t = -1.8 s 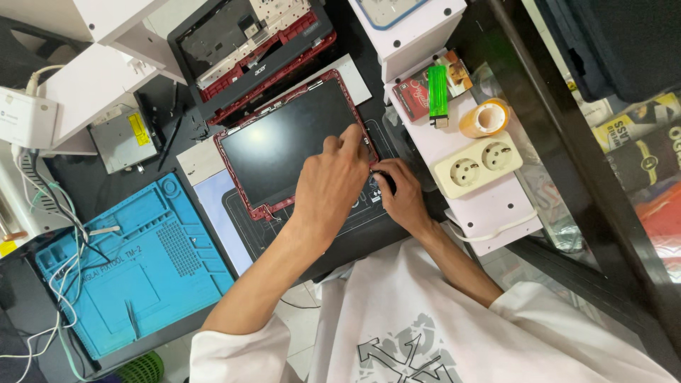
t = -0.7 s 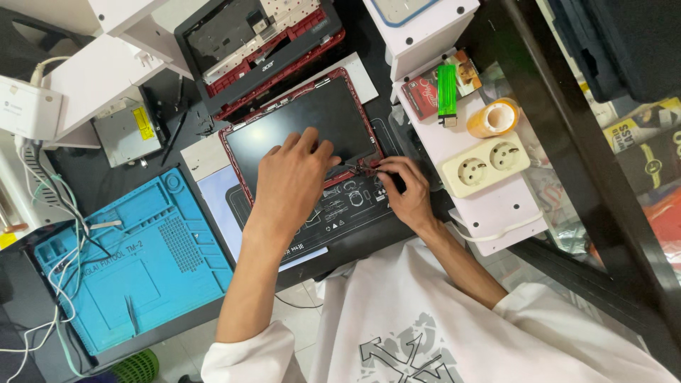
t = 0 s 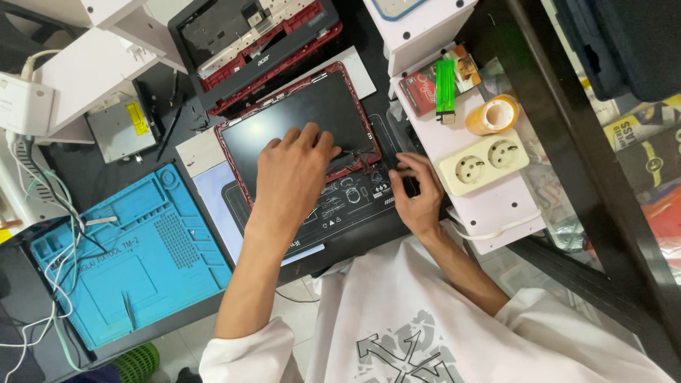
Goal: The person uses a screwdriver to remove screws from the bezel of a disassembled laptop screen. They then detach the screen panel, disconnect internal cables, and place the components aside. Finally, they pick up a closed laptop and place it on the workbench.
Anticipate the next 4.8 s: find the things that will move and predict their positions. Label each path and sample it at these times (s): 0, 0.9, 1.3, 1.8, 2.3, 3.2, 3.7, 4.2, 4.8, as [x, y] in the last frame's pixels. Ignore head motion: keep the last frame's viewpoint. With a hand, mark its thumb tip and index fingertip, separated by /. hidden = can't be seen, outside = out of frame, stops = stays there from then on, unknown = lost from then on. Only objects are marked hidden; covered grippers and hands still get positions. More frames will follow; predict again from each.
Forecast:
red laptop lid back cover: [298, 138] [294, 135] [295, 135] [299, 133] [299, 136] [288, 148] [273, 165] [264, 168] [261, 176]
black-handled screwdriver: [340, 152] hidden hidden hidden hidden [288, 203] [270, 232] [219, 227] [200, 237]
left hand: [337, 149]/[321, 150] [368, 161]/[370, 151] [367, 149]/[364, 147] [367, 149]/[368, 144] [364, 153]/[362, 148] [291, 195]/[283, 197] [285, 221]/[285, 222] [228, 233]/[230, 234] [225, 232]/[210, 225]
right hand: [393, 170]/[401, 151] [380, 172]/[383, 161] [382, 172]/[385, 165] [385, 171]/[387, 164] [385, 171]/[386, 161] [369, 182]/[366, 174] [333, 200]/[327, 194] [370, 198]/[369, 168] [379, 186]/[379, 179]

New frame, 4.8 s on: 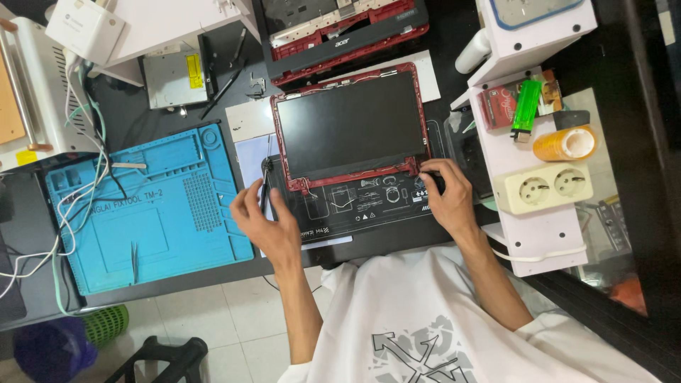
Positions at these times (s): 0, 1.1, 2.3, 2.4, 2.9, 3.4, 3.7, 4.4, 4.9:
black-handled screwdriver: [265, 183] [254, 194] stops
small metal hinge: [411, 165] [411, 165] [291, 127] [267, 118] [248, 87] stops
left hand: [273, 189]/[259, 179] [467, 331]/[491, 323] [285, 131]/[291, 135] [256, 115]/[260, 122] [264, 135]/[257, 126] [291, 180]/[282, 166] [280, 186]/[272, 172] [283, 185]/[277, 172] [275, 175]/[287, 178]
right hand: [424, 175]/[426, 168] [429, 168]/[431, 163] [375, 167]/[377, 148] [392, 164]/[396, 147] [408, 166]/[428, 131] [420, 155]/[444, 125] [429, 148]/[438, 127] [416, 149]/[411, 137] [422, 133]/[414, 122]

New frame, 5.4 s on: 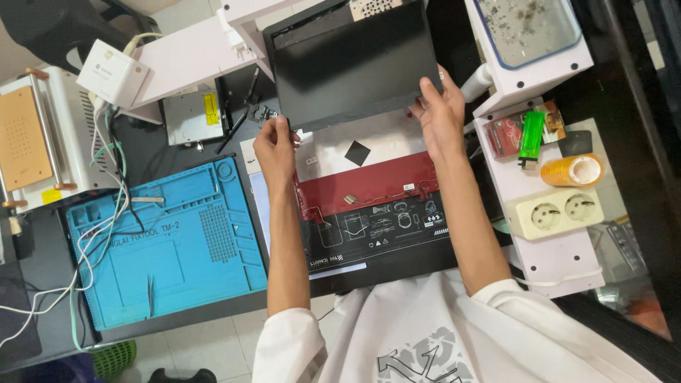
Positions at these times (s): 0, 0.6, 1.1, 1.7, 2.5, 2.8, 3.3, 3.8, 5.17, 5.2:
black LCD screen panel: [354, 66] [350, 49] [353, 42] stops
red laptop lid back cover: [360, 161] [360, 161] [360, 161] [358, 141] [359, 141] [355, 144] [351, 138] [347, 140] stops
thin display cable with connector: [372, 201] [372, 201] [372, 201] [364, 190] [371, 190] [382, 189] [384, 183] [394, 183] [408, 183] [408, 183]
left hand: [280, 116]/[293, 128] [280, 87]/[281, 103] [294, 126]/[294, 123] [350, 186]/[347, 183] [367, 188]/[366, 182] [378, 189]/[378, 181] [370, 180]/[371, 176] [389, 180]/[389, 175] [414, 182]/[413, 175] [415, 183]/[414, 176]
right hand: [424, 80]/[420, 61] [404, 53]/[419, 40] [375, 132]/[372, 123] [381, 189]/[382, 181] [381, 189]/[384, 183] [390, 189]/[391, 169] [404, 185]/[406, 179] [409, 190]/[411, 185] [423, 170]/[426, 158] [423, 170]/[426, 158]

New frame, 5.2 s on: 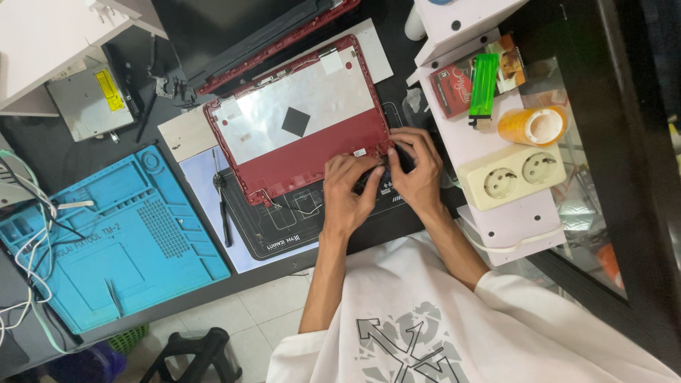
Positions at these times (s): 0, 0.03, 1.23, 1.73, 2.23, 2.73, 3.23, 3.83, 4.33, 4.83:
red laptop lid back cover: [298, 123] [298, 123] [301, 120] [303, 121] [308, 126] [305, 131] [300, 132] [299, 135] stops
thin display cable with connector: [381, 160] [381, 160] [378, 148] [353, 137] [351, 137] [336, 134] [355, 133] [349, 133] [363, 165] [348, 185]
left hand: [380, 169]/[377, 162] [382, 170]/[380, 163] [378, 145]/[379, 137] [357, 133]/[358, 117] [354, 137]/[354, 119] [345, 126]/[355, 132] [358, 129]/[359, 123] [351, 111]/[352, 109] [369, 138]/[368, 133] [351, 156]/[351, 152]
right hand: [392, 148]/[393, 135] [392, 148]/[393, 135] [396, 143]/[403, 124] [397, 145]/[397, 133] [394, 143]/[394, 128] [364, 138]/[367, 129] [366, 145]/[368, 124] [361, 152]/[365, 130] [359, 147]/[367, 132] [348, 125]/[356, 101]

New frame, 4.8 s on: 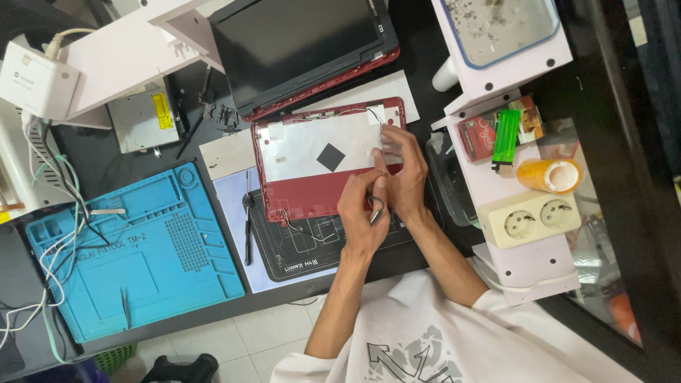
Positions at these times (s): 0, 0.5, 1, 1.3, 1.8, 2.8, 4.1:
thin display cable with connector: [376, 204] [373, 212] [318, 191] [301, 162] [287, 125] [333, 132] [369, 135]
left hand: [381, 178]/[381, 174] [376, 182]/[376, 182] [315, 169]/[320, 168] [297, 125]/[307, 128] [275, 91]/[288, 95] [333, 115]/[335, 122] [365, 112]/[360, 90]
right hand: [376, 151]/[386, 131] [364, 143]/[366, 122] [366, 143]/[366, 122] [366, 144]/[366, 120] [366, 145]/[366, 121] [368, 149]/[364, 125] [367, 151]/[370, 119]

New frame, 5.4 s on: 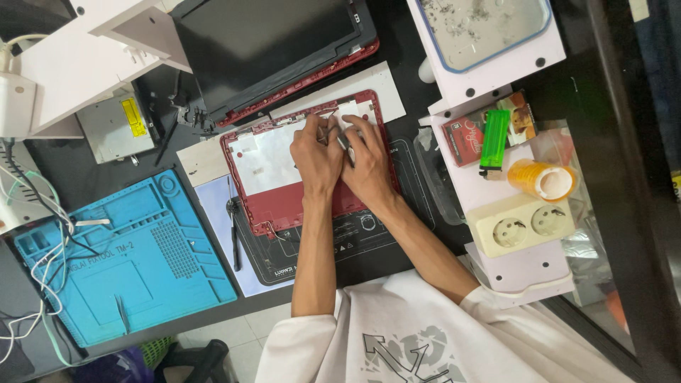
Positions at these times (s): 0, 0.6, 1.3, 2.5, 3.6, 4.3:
red laptop lid back cover: [310, 163] [314, 162] [312, 165] [319, 166] [323, 163] [323, 157]
thin display cable with connector: [338, 138] [330, 159] [333, 162] [329, 139] [334, 140] [334, 148]
left hand: [334, 124]/[329, 129] [330, 147]/[324, 155] [327, 144]/[324, 154] [321, 132]/[311, 109] [320, 128]/[316, 125] [324, 146]/[322, 137]
right hand: [340, 152]/[343, 133] [346, 146]/[338, 126] [344, 148]/[331, 125] [342, 149]/[330, 121] [344, 147]/[332, 114] [344, 137]/[333, 110]

